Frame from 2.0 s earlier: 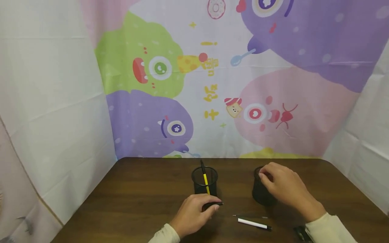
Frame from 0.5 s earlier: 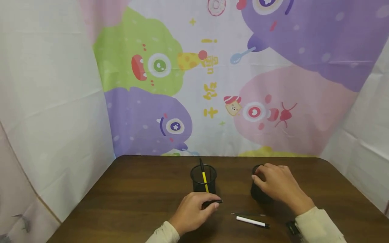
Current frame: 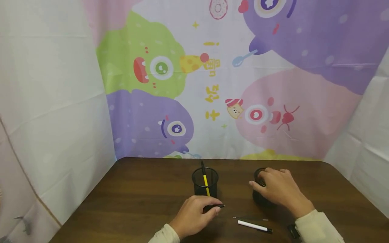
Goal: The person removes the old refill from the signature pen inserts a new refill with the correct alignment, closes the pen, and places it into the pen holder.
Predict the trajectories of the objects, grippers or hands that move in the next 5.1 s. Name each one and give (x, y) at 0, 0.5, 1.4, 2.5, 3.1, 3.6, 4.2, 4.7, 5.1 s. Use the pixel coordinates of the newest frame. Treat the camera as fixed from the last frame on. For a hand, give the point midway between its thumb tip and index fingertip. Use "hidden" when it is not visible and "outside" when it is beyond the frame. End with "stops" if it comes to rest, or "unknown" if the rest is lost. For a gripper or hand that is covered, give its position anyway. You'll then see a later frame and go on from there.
right hand: (250, 179) (251, 184) (255, 188) (252, 180) (253, 174) (255, 170) (258, 167) (257, 167) (254, 169)

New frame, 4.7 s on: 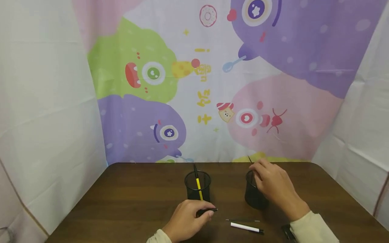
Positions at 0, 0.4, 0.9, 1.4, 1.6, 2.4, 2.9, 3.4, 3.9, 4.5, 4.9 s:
black pen grip section: (207, 210) (207, 211) (206, 210) (206, 210) (206, 210) (205, 209) (205, 208) (204, 207) (204, 206) (202, 204) (202, 203)
thin pen refill: (255, 169) (250, 172) (245, 177) (243, 184) (242, 185) (239, 192) (235, 198) (234, 199) (233, 201) stops
left hand: (213, 206) (212, 206) (212, 205) (212, 205) (212, 205) (211, 205) (211, 204) (209, 203) (209, 201) stops
right hand: (248, 168) (245, 171) (241, 178) (239, 182) (237, 182) (233, 189) (230, 194) (229, 196) (228, 198) stops

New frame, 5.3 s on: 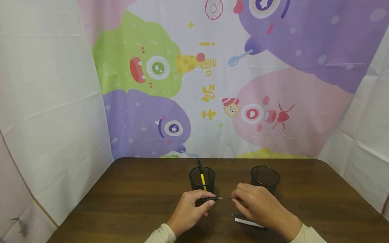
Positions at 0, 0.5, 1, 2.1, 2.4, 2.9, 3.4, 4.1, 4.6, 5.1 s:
black pen grip section: (207, 199) (207, 199) (208, 200) (210, 202) (211, 203) (211, 205) (212, 206) (210, 204) stops
thin pen refill: (234, 198) (234, 199) (234, 200) (226, 203) (226, 204) (226, 205) (226, 206) (225, 204) stops
left hand: (213, 195) (213, 195) (214, 196) (216, 198) (217, 200) (218, 201) (219, 203) (217, 202) (216, 199) (217, 198)
right hand: (230, 195) (230, 196) (230, 196) (223, 199) (222, 201) (222, 203) (220, 204) (221, 204) (223, 200) (222, 199)

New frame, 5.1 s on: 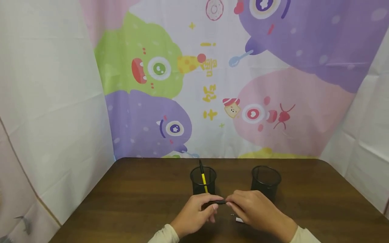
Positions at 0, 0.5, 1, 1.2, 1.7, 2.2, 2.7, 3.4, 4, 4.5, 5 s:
white pen barrel with black end: (240, 220) (240, 220) (240, 220) (240, 220) (240, 220) (240, 220) (240, 220) (240, 220) (240, 220) (240, 220) (249, 221)
right hand: (223, 199) (223, 198) (221, 199) (222, 199) (221, 201) (222, 202) (222, 204) (225, 200) (235, 211) (239, 218) (242, 221)

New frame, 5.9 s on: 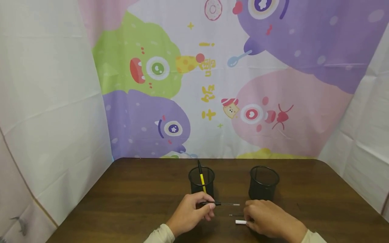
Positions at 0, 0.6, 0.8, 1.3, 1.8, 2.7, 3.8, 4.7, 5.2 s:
black pen grip section: (209, 203) (208, 203) (208, 203) (206, 202) (205, 201) (204, 199) (203, 198) (205, 199) (207, 201)
thin pen refill: (224, 204) (222, 203) (222, 203) (221, 202) (219, 200) (218, 198) (217, 197) (219, 198) (221, 200)
white pen barrel with black end: (250, 223) (248, 216) (247, 214) (247, 209) (247, 205) (246, 199) (247, 196) (245, 198) (242, 200)
right hand: (243, 218) (240, 211) (240, 210) (239, 206) (238, 202) (237, 195) (239, 193) (236, 196) (235, 197)

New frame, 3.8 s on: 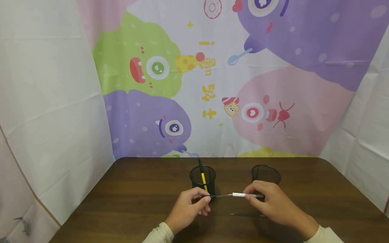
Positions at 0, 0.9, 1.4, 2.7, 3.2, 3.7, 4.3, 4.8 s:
black pen grip section: (204, 197) (206, 198) (208, 200) (210, 201) stops
white pen barrel with black end: (248, 195) (246, 198) (243, 200) (239, 202) stops
left hand: (208, 194) (210, 195) (212, 196) (214, 198) stops
right hand: (240, 192) (238, 195) (236, 196) (231, 199) stops

